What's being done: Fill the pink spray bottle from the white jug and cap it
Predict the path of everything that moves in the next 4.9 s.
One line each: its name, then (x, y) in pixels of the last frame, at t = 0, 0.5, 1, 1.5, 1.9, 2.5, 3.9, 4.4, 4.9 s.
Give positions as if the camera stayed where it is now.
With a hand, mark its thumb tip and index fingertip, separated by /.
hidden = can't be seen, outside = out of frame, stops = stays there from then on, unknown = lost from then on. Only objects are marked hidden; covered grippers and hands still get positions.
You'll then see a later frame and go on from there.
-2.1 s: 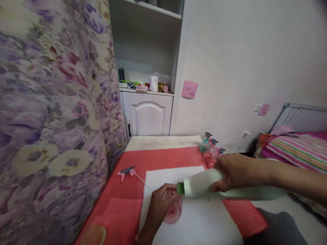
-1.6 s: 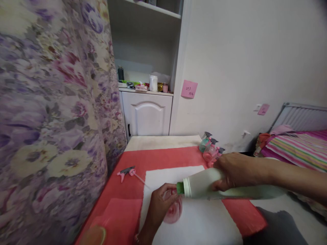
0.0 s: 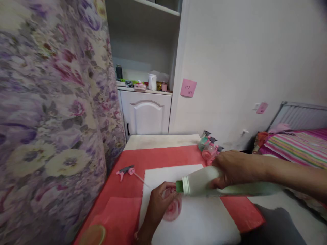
white detergent jug with green spout: (215, 177) (215, 177) (215, 176) (216, 176) (216, 176) (216, 177) (225, 185) (183, 156) (178, 159)
clear pink spray bottle body: (172, 206) (172, 206) (172, 206) (172, 206) (172, 206) (172, 206) (171, 205) (170, 202) (170, 200)
left hand: (176, 193)/(177, 189) (176, 193)/(177, 189) (176, 193)/(177, 189) (176, 192)/(177, 188) (177, 192)/(177, 188) (177, 193)/(178, 188) (174, 191)/(175, 185) (173, 194)/(172, 183) (172, 195)/(170, 183)

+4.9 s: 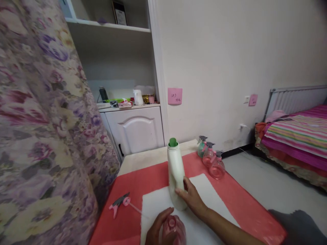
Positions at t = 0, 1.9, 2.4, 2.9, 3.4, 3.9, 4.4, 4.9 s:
clear pink spray bottle body: (174, 232) (173, 239) stops
grey and pink spray trigger head with tube: (122, 201) (128, 198) (122, 193) (132, 181) (143, 176) (164, 184) (168, 206) (170, 211)
left hand: (173, 228)/(172, 210) (135, 196)/(130, 195) (125, 186)/(123, 186) (134, 182)/(130, 187) (149, 185)/(137, 183) (167, 193)/(157, 187) (174, 217)/(165, 211) (176, 223)/(167, 214)

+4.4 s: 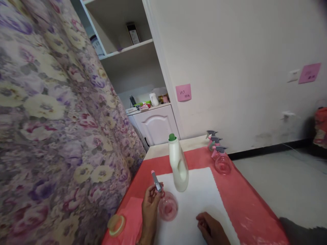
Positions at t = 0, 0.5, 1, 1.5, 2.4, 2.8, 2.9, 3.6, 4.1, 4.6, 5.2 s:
clear pink spray bottle body: (168, 206) (168, 206) (168, 206) (168, 206) (191, 220) (200, 220) (200, 221) (200, 220) (201, 222) stops
grey and pink spray trigger head with tube: (156, 182) (158, 186) (158, 185) (157, 186) (177, 196) (190, 198) (190, 198) (190, 199) (192, 198) (190, 198) (184, 192)
left hand: (161, 190)/(157, 185) (162, 194)/(159, 188) (162, 194)/(160, 187) (163, 195)/(161, 188) (185, 209)/(183, 196) (197, 212)/(194, 198) (197, 211)/(195, 198) (197, 210)/(197, 198) (197, 213)/(196, 198) (198, 207)/(197, 200) (191, 204)/(189, 195)
right hand: (199, 223)/(197, 221) (199, 222)/(197, 221) (200, 222)/(197, 221) (188, 232)/(185, 204) (188, 235)/(189, 201) (195, 239)/(196, 203) (196, 240)/(197, 202) (199, 239)/(201, 201) (200, 214)/(197, 204) outside/(202, 202) (200, 240)/(204, 205)

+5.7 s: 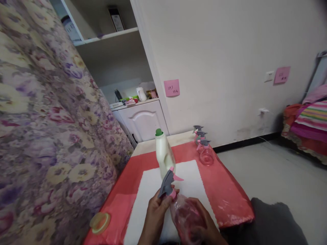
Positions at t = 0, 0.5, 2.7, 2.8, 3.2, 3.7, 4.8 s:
left hand: (172, 194)/(173, 185) (169, 194)/(170, 187) (171, 194)/(172, 190) (170, 193)/(171, 190) (168, 192)/(170, 187) (169, 192)/(170, 187) (171, 196)/(176, 194)
right hand: (195, 232)/(186, 204) (188, 218)/(180, 202) unknown

